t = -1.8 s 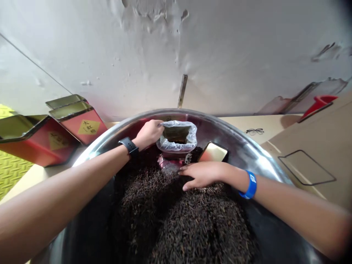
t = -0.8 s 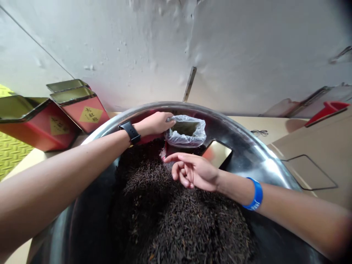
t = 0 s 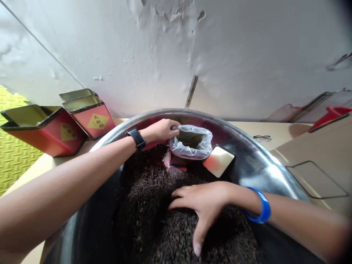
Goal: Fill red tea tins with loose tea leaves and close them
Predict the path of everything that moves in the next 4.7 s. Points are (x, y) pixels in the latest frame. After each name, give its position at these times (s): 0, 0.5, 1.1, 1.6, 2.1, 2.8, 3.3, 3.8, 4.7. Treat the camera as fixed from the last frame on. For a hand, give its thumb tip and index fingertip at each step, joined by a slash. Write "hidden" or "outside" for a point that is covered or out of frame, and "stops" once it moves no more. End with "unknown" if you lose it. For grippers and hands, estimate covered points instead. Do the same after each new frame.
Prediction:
red tea tin with plastic liner: (190, 146) (193, 152) (191, 160) (190, 154) (190, 154) (190, 155) (188, 156) (189, 156) (191, 150)
handful of dark tea leaves: hidden (188, 190) (194, 154) (196, 149) (198, 147) (200, 146) (198, 148) (199, 149) hidden
left hand: (178, 131)/(181, 131) (186, 141)/(184, 143) (188, 146)/(185, 149) (189, 140)/(193, 133) (192, 142)/(195, 141) (192, 141)/(195, 143) (190, 143)/(192, 145) (191, 140)/(192, 141) (178, 135)/(185, 140)
right hand: (196, 255)/(169, 207) (180, 202)/(182, 191) (190, 158)/(187, 153) (192, 153)/(192, 151) (195, 146)/(193, 145) (195, 146)/(191, 146) (195, 148)/(195, 150) (193, 147)/(192, 148) (192, 211)/(186, 183)

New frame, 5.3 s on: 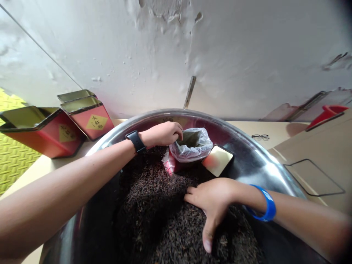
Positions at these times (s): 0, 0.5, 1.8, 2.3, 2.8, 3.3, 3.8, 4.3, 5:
red tea tin with plastic liner: (190, 149) (190, 149) (189, 163) stops
left hand: (176, 135)/(182, 142) (180, 135)/(189, 124) (186, 151)/(186, 150) (184, 150)/(189, 148) (184, 149)/(192, 146) (185, 149)/(193, 144) (184, 148)/(190, 146) (186, 149)/(191, 145) (196, 153)/(191, 145)
right hand: (211, 255)/(188, 204) outside/(187, 230) (192, 156)/(190, 145) (193, 152)/(190, 142) (195, 154)/(191, 143) (194, 155)/(191, 144) (193, 155)/(190, 145) stops

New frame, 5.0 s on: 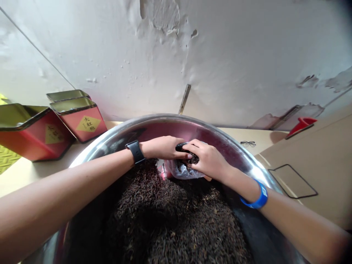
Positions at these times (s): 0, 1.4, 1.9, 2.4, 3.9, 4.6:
red tea tin with plastic liner: (181, 166) (182, 167) (182, 165) (183, 163) (184, 156) (183, 156)
left hand: (190, 157)/(186, 150) (188, 156)/(187, 151) (191, 154)/(189, 147) (185, 148)/(185, 149) (175, 142)/(179, 143) (175, 142)/(180, 144)
right hand: (188, 161)/(183, 150) (189, 160)/(182, 155) (188, 159)/(182, 155) (192, 150)/(182, 149) outside/(153, 234) (180, 235)/(165, 231)

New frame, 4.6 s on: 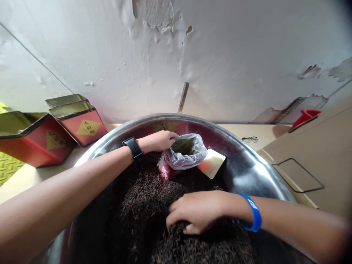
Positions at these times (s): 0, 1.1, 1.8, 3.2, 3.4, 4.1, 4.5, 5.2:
red tea tin with plastic liner: (184, 155) (184, 156) (187, 164) stops
handful of dark tea leaves: (179, 227) (178, 213) (191, 158) stops
left hand: (175, 142)/(180, 143) (176, 142)/(181, 143) (184, 151)/(185, 153) (184, 153)/(188, 152) (185, 152)/(188, 152) (185, 152)/(187, 153) (185, 152)/(189, 151) (184, 152)/(186, 153)
right hand: (184, 235)/(169, 231) (170, 227)/(178, 217) (185, 158)/(188, 157) (188, 159)/(187, 160) (189, 160)/(188, 161) (185, 161)/(189, 163) (183, 160)/(186, 160) (184, 160)/(188, 160)

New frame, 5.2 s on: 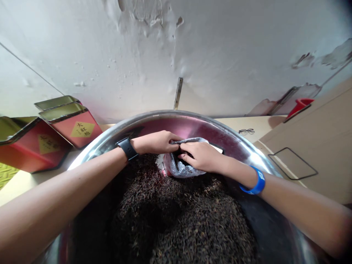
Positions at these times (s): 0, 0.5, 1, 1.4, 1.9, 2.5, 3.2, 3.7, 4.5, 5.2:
right hand: (181, 156)/(185, 156) (180, 158)/(185, 160) (180, 154)/(185, 158) (182, 156)/(187, 160) (180, 155)/(181, 159) (180, 156)/(178, 157) (187, 150)/(176, 151) (184, 152)/(176, 153) (186, 151)/(180, 151) (183, 152)/(179, 148)

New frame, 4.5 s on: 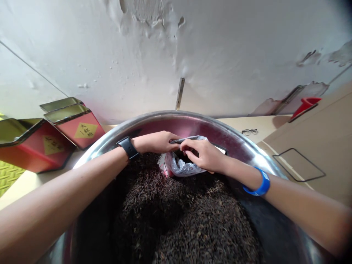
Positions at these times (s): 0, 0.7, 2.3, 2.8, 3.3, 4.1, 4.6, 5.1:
handful of dark tea leaves: hidden hidden hidden (175, 154) (182, 119) (185, 110) stops
right hand: (188, 153)/(182, 153) (185, 154)/(181, 150) (178, 257)/(190, 256) (174, 165)/(178, 165) (179, 130)/(182, 129) (179, 119)/(182, 120) (182, 122)/(183, 123) (188, 120)/(181, 125)

